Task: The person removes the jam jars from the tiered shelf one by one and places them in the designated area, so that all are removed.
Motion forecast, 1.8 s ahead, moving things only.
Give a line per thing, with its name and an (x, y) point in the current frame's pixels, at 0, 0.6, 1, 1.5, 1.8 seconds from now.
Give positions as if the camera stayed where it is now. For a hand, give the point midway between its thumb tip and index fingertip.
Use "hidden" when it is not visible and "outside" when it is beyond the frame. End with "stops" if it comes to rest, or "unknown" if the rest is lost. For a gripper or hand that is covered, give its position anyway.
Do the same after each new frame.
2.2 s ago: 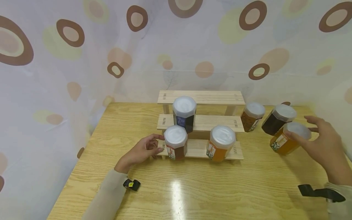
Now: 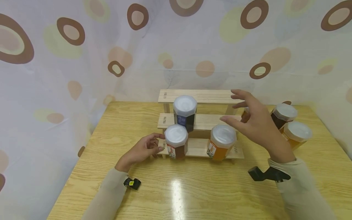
right hand: (228, 106) (203, 105) (192, 107) (185, 109) (185, 109)

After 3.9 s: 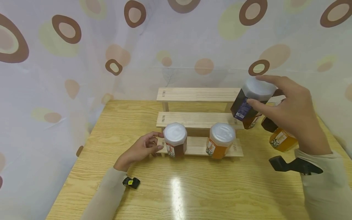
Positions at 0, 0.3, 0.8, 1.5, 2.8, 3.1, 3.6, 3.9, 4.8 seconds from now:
dark jam jar with purple label: (252, 99) (262, 103) (271, 110) (268, 118) (257, 128) (257, 128) (257, 129) (257, 128) (259, 125)
right hand: (254, 92) (264, 95) (276, 102) (273, 113) (260, 124) (259, 124) (260, 124) (260, 124) (267, 117)

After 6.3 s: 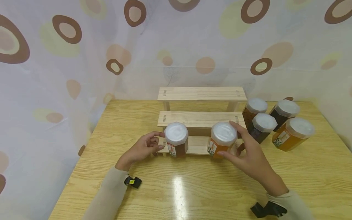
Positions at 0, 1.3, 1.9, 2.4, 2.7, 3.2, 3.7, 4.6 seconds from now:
orange jam jar with white lid: (222, 140) (235, 137) (259, 135) (285, 138) (291, 143) (300, 149) (304, 152) (303, 154)
right hand: (227, 138) (239, 134) (264, 134) (287, 135) (293, 136) (303, 144) (305, 146) (309, 148)

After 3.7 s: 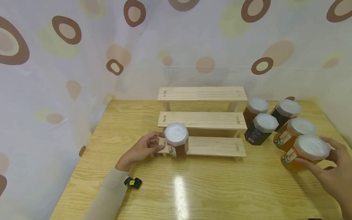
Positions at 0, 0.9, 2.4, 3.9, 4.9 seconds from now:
right hand: (307, 147) (311, 149) (301, 132) (206, 130) (178, 136)

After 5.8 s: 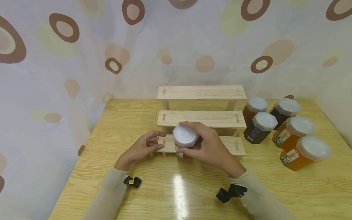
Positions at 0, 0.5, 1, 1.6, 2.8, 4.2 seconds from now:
reddish-brown jam jar with white lid: (185, 141) (206, 139) (234, 136) (259, 138) (267, 145) (265, 147)
right hand: (183, 136) (203, 134) (233, 132) (260, 134) (268, 139) (266, 140)

